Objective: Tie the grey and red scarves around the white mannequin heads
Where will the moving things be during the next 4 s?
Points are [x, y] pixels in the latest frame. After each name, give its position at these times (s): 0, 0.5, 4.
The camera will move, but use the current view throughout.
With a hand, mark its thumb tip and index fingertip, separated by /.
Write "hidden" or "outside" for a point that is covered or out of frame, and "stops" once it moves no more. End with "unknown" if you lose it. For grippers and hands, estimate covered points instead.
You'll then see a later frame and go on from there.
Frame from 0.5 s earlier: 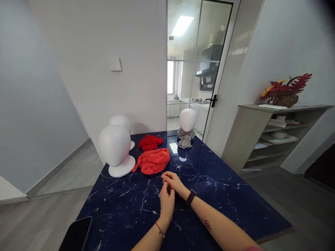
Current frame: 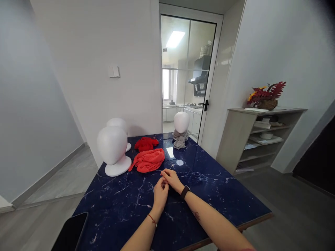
long coral-red scarf: [149, 160] [149, 160] [175, 165]
left hand: [167, 183]/[169, 181] [160, 182]/[164, 179] unknown
right hand: [162, 171]/[161, 176] [163, 169]/[162, 173] [184, 170]/[176, 166]

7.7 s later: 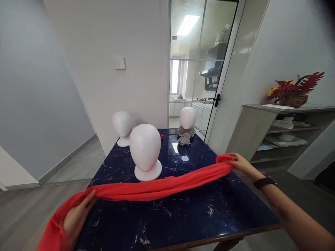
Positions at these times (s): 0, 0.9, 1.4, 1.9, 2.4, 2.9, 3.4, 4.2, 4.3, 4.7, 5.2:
long coral-red scarf: [154, 188] [178, 184] [164, 199] [167, 198] [166, 204] [162, 202] [163, 214] [164, 197] [163, 189] [165, 192] [160, 185]
right hand: [227, 158]/[226, 155] [231, 164]/[226, 162] [239, 186]/[223, 178] [246, 186]/[236, 175] [217, 198]/[209, 194] [235, 173]/[224, 170] [217, 196]/[218, 203] [185, 188]/[180, 187] [198, 185]/[191, 182] [192, 198]/[184, 182] [184, 188]/[181, 188]

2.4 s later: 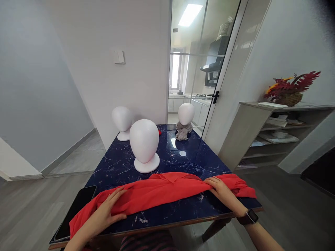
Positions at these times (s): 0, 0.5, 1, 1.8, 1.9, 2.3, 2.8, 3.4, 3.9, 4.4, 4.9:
long coral-red scarf: [162, 190] [158, 187] [160, 198] [161, 185] [160, 178] [162, 180] [157, 174] [144, 114] [169, 152] [167, 166] [166, 170]
left hand: [123, 208]/[127, 191] [88, 176]/[93, 172] [111, 195]/[114, 194] [90, 207]/[97, 198] [98, 190]/[103, 186] [128, 191]/[130, 179] [129, 174]/[133, 172] [106, 133]/[107, 133] [127, 155]/[128, 150] [145, 165]/[146, 172] [148, 165]/[150, 170]
right hand: [207, 186]/[201, 182] [223, 164]/[215, 161] [208, 184]/[208, 190] [180, 177]/[175, 176] [191, 175]/[186, 172] [186, 185]/[179, 172] [179, 177]/[176, 177] [175, 111]/[174, 113] [167, 140]/[167, 143] [154, 163]/[154, 159] [153, 165]/[154, 164]

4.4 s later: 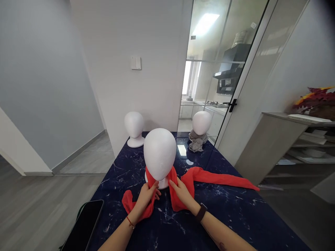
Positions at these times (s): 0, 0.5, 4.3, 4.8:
long coral-red scarf: [184, 185] [183, 189] [147, 175] [155, 184]
left hand: [158, 180]/[159, 189] [163, 182]/[164, 187] [167, 190]/[168, 181] [166, 187]/[169, 183]

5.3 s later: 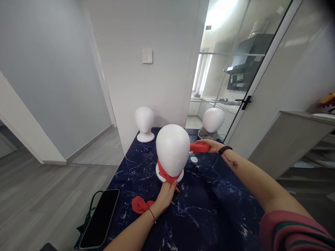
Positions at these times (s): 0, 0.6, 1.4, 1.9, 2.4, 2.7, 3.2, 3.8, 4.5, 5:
long coral-red scarf: [169, 177] [170, 179] [177, 182] [175, 195] [178, 192] [176, 190] [175, 192] [179, 189] [182, 189] [176, 185]
left hand: [175, 179]/[181, 192] [171, 176]/[179, 192] [178, 180]/[182, 188] [173, 194]/[180, 200] unknown
right hand: [197, 140]/[196, 143] [202, 192]/[201, 196] [175, 195]/[177, 196] [179, 213]/[176, 200] [184, 203]/[182, 200] [193, 198]/[193, 198] [178, 195]/[177, 195] [185, 176]/[185, 176] [185, 176]/[184, 171] [179, 186]/[178, 183]

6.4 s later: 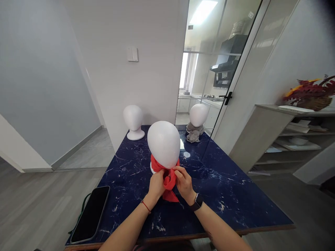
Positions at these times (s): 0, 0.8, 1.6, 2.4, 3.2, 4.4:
long coral-red scarf: [169, 179] [171, 179] [168, 176] [165, 177] [169, 189] [169, 190]
left hand: [169, 177]/[169, 174] [172, 179]/[170, 181] [167, 185]/[168, 186] [166, 180]/[168, 182] [171, 177]/[170, 181] [161, 166]/[157, 156]
right hand: [176, 175]/[171, 172] [181, 179]/[178, 180] [178, 172]/[176, 171] [174, 171]/[172, 171] [169, 180]/[168, 184] [176, 160]/[175, 154]

